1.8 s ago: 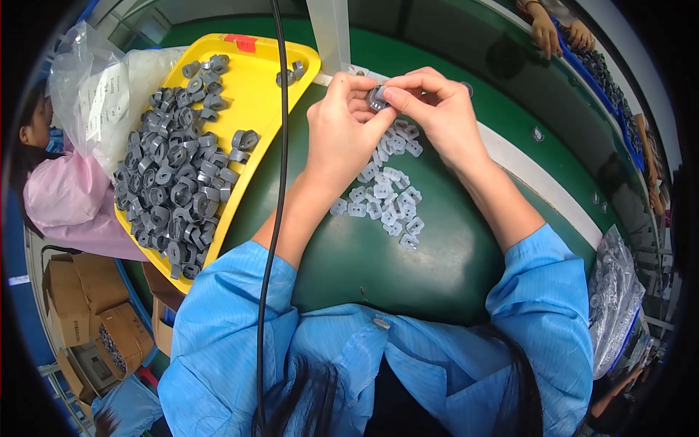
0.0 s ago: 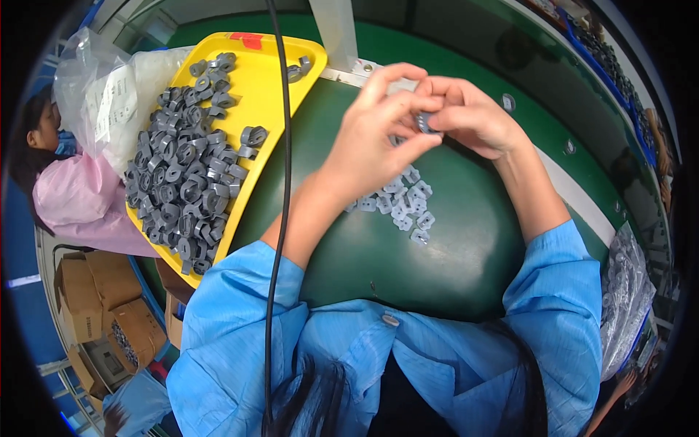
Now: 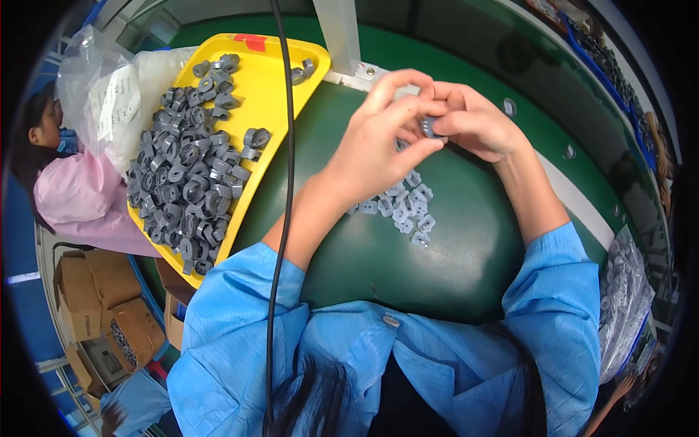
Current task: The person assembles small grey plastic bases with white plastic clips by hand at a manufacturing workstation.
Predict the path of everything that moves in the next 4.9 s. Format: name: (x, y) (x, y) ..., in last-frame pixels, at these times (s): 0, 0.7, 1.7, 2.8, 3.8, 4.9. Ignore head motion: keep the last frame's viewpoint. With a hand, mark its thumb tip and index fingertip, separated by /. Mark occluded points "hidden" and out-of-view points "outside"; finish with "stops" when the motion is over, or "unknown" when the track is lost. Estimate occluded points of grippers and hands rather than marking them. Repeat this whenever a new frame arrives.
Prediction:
grey plastic base: (430, 127) (570, 154) stops
grey plastic base: hidden (303, 51) (407, 102) (424, 126) (534, 122) (534, 122)
grey plastic base: hidden hidden (385, 116) (396, 131) (383, 96) (406, 108)
white plastic clip: hidden hidden (412, 98) (423, 126) (468, 82) hidden
white plastic clip: hidden hidden hidden hidden (414, 139) (405, 105)
left hand: (427, 138)/(434, 102) (303, 60)/(290, 48) (406, 116)/(401, 89) (418, 137)/(423, 108) (394, 107)/(391, 86) (414, 117)/(403, 92)
right hand: (432, 115)/(422, 103) (429, 107)/(424, 101) (419, 100)/(413, 93) (425, 122)/(420, 116) (426, 152)/(434, 141) (416, 102)/(421, 87)

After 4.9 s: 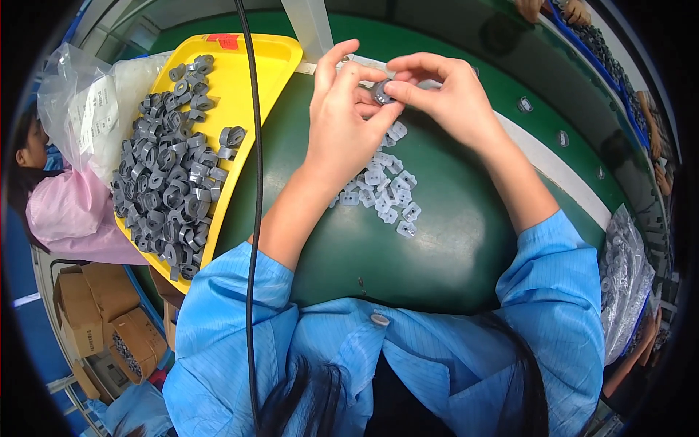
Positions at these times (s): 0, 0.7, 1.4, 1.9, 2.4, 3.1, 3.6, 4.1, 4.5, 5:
grey plastic base: (382, 92) (414, 86) (555, 125) stops
grey plastic base: hidden hidden hidden hidden hidden hidden (342, 77) (363, 76) (373, 88) (382, 88)
grey plastic base: hidden hidden hidden hidden hidden hidden hidden (345, 105) (357, 113) (369, 116)
grey plastic base: hidden hidden hidden (335, 84) (363, 89) (362, 102) stops
white plastic clip: (384, 91) (422, 86) (447, 56) hidden hidden hidden hidden hidden hidden hidden
white plastic clip: hidden hidden hidden (410, 107) (413, 106) (384, 88) (396, 81) (386, 72) (377, 87) hidden
left hand: (393, 101)/(380, 75) (428, 108)/(423, 73) (226, 69)/(216, 52) (328, 62)/(337, 60) (380, 99)/(366, 72) (387, 106)/(372, 86) (356, 67)/(360, 78) (347, 64)/(368, 75) (356, 66)/(379, 90) (365, 68)/(384, 81)
right hand: (395, 86)/(399, 70) (421, 89)/(405, 71) (457, 48)/(457, 35) (417, 107)/(418, 102) (417, 109)/(425, 103) (393, 92)/(386, 89) (403, 79)/(395, 81) (394, 73)/(390, 75) (383, 88)/(389, 85) (383, 84)/(387, 79)

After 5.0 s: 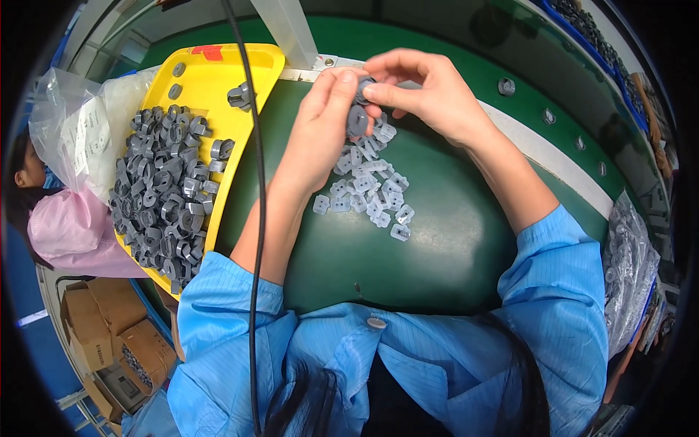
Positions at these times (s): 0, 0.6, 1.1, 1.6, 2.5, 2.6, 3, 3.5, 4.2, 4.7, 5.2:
grey plastic base: (366, 91) (374, 96) (376, 91) (377, 78) (454, 52) stops
grey plastic base: hidden hidden (340, 93) (344, 90) (323, 92) (325, 90) (353, 92) (360, 92) (376, 105) (390, 125) (383, 101)
grey plastic base: (356, 120) (356, 130) (332, 113) (332, 110) (317, 111) (321, 109) (334, 111) (346, 111) (365, 124) (366, 136) (355, 119)
white plastic clip: hidden hidden (376, 91) (409, 72) (451, 51) (451, 51) hidden hidden hidden hidden hidden
white plastic clip: hidden hidden hidden (375, 118) (380, 96) (393, 100) (394, 100) (364, 90) (379, 110) (390, 125) (384, 101)
left hand: (349, 71)/(370, 82) (367, 88)/(381, 79) (366, 89)/(366, 77) (367, 85)/(356, 68) (322, 85)/(325, 75) (326, 84)/(328, 73) (365, 106)/(352, 70) (379, 101)/(360, 75) (390, 116)/(380, 88) (395, 137)/(398, 107) (397, 111)/(385, 81)
right hand: (369, 86)/(373, 81) (373, 97)/(377, 93) (394, 70)/(371, 73) (380, 87)/(370, 69) (384, 106)/(369, 80) (396, 104)/(389, 81) (398, 97)/(401, 95) (375, 97)/(379, 79) (379, 102)/(372, 100) (394, 126)/(395, 122) (394, 95)/(382, 86)

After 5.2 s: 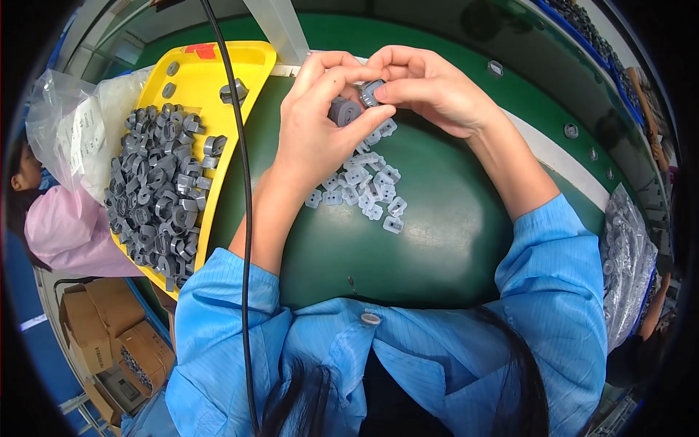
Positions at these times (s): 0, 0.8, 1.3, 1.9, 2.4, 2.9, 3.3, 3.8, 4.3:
grey plastic base: (371, 93) (534, 103) stops
grey plastic base: hidden (338, 78) (332, 83) (338, 66) (342, 71) (345, 76) (359, 87) stops
grey plastic base: (344, 111) (321, 92) (322, 101) (317, 73) (326, 92) (333, 93) (351, 100) (341, 103) (356, 103)
white plastic clip: (372, 93) (441, 54) hidden hidden hidden hidden hidden hidden hidden
white plastic clip: hidden (388, 127) (383, 91) (364, 62) (350, 75) (363, 83) (373, 90) (370, 93) hidden
left hand: (386, 103)/(373, 74) (355, 88)/(336, 71) (346, 99)/(342, 77) (340, 61)/(336, 58) (358, 89)/(349, 57) (363, 87)/(342, 67) (380, 101)/(367, 71) (372, 110)/(375, 78) (380, 106)/(374, 75)
right hand: (382, 88)/(371, 79) (388, 141)/(401, 122) (391, 94)/(392, 92) (369, 60)/(368, 64) (359, 74)/(365, 70) (359, 77)/(367, 70) (373, 79)/(375, 82) (381, 87)/(373, 81) (371, 86)/(369, 86)

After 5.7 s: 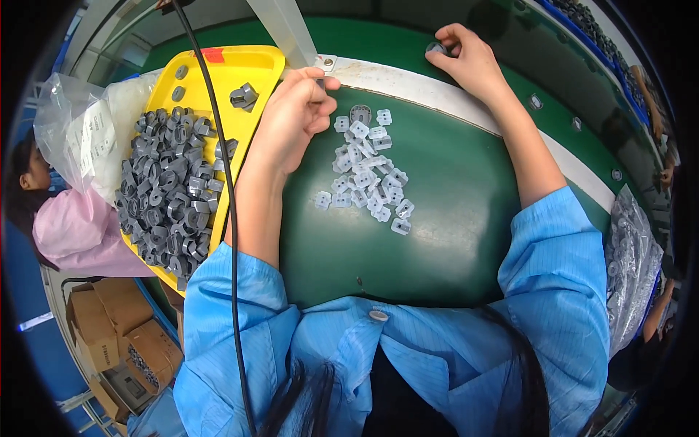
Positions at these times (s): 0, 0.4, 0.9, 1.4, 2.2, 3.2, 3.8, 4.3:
grey plastic base: (437, 50) (510, 89) stops
grey plastic base: (320, 82) (330, 87) (346, 87) (354, 90) (368, 100) (373, 107) (418, 67) hidden
white plastic clip: (383, 117) (380, 103) (383, 101) (362, 84) (371, 97) (373, 107) hidden hidden
left hand: (326, 80)/(327, 74) (330, 76)/(344, 77) (366, 99)/(353, 69) (382, 92)/(356, 77) (384, 107)/(372, 82) (380, 122)/(383, 90) (291, 91)/(291, 50) (252, 82)/(257, 67)
right hand: (427, 60)/(432, 48) (391, 105)/(382, 93) (387, 96)/(390, 91) (365, 80)/(364, 79) (379, 91)/(375, 89) (383, 105)/(376, 95) (419, 69)/(416, 59) (401, 77)/(397, 68)

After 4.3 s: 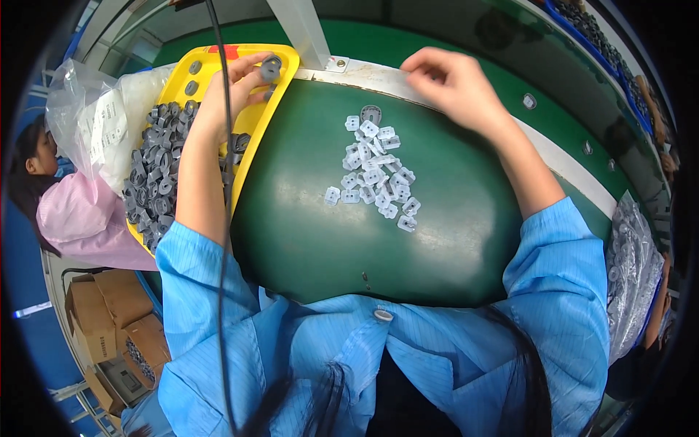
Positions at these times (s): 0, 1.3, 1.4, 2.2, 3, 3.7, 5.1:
grey plastic base: (270, 69) (348, 77) (362, 75) (376, 88) (399, 106) (404, 101) (467, 74)
grey plastic base: hidden (329, 95) (335, 95) (356, 110) (370, 125) (368, 121) (378, 95)
white plastic clip: hidden (404, 95) (406, 76) (379, 86) (399, 106) (404, 101) (467, 74)
white plastic clip: hidden (409, 135) (409, 135) (409, 135) (409, 135) (409, 135) (381, 91)
left hand: (269, 78)/(275, 64) (358, 91)/(355, 58) (368, 90)/(364, 57) (394, 105)/(383, 63) (400, 120)/(400, 84) (399, 116)/(400, 86) (390, 108)/(371, 70)
right hand: (414, 81)/(411, 72) (407, 94)/(411, 94) (408, 79)/(409, 80) (390, 87)/(392, 82) (404, 97)/(406, 96) (407, 95)/(400, 87) (388, 91)/(391, 90)

